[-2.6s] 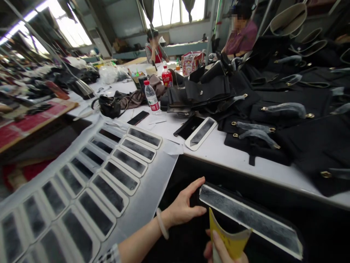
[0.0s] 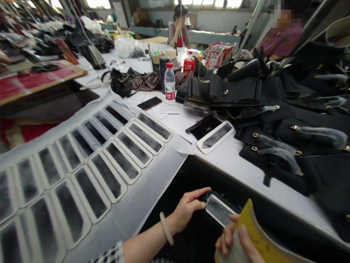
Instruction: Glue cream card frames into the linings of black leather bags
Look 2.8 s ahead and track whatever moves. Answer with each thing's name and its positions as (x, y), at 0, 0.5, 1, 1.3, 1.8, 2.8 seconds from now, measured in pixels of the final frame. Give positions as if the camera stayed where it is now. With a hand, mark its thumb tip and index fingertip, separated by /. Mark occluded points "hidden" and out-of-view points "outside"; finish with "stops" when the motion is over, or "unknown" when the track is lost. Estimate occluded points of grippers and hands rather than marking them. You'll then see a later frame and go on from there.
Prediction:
black leather bag: (219, 223) (209, 228) (205, 232) (209, 226) (211, 227) (244, 251)
yellow glue scraper: hidden (237, 206) (236, 206) (245, 200) (235, 193) hidden
left hand: (206, 207)/(212, 189) (203, 208)/(212, 189) (203, 208)/(215, 190) (201, 203)/(212, 188) (205, 196)/(215, 189) (210, 195)/(214, 192)

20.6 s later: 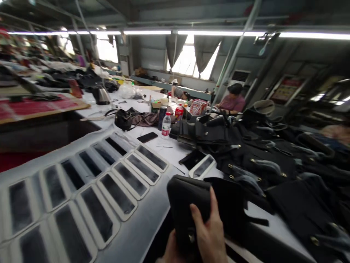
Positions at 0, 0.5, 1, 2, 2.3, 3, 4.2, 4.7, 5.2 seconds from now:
black leather bag: (200, 216) (183, 238) outside outside outside outside outside outside outside
black base panel with metal feet: (186, 194) (157, 221) outside outside outside outside outside outside outside
right hand: (194, 204)/(207, 190) (187, 181)/(185, 180) (188, 245)/(184, 228) outside/(203, 262) outside/(203, 251) outside unknown

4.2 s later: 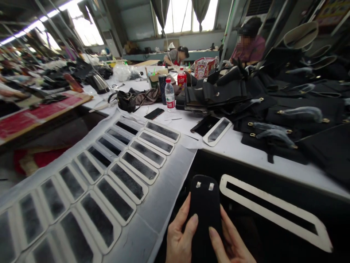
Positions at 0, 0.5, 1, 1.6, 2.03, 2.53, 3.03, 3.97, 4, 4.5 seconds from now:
black leather bag: (207, 226) (205, 225) (202, 226) (195, 226) (199, 229) (195, 235) (193, 231) (207, 229) stops
black base panel with metal feet: (205, 219) (205, 220) (201, 222) (194, 227) (198, 225) (194, 231) (192, 225) (192, 224) (193, 225) (215, 222)
left hand: (195, 214)/(193, 195) (195, 176)/(206, 178) (196, 181)/(206, 179) (181, 178)/(203, 185) (194, 184)/(200, 189) (192, 186)/(197, 192) (189, 183)/(191, 182) (193, 179)/(194, 177) (194, 178)/(195, 177) (180, 160)/(177, 155)

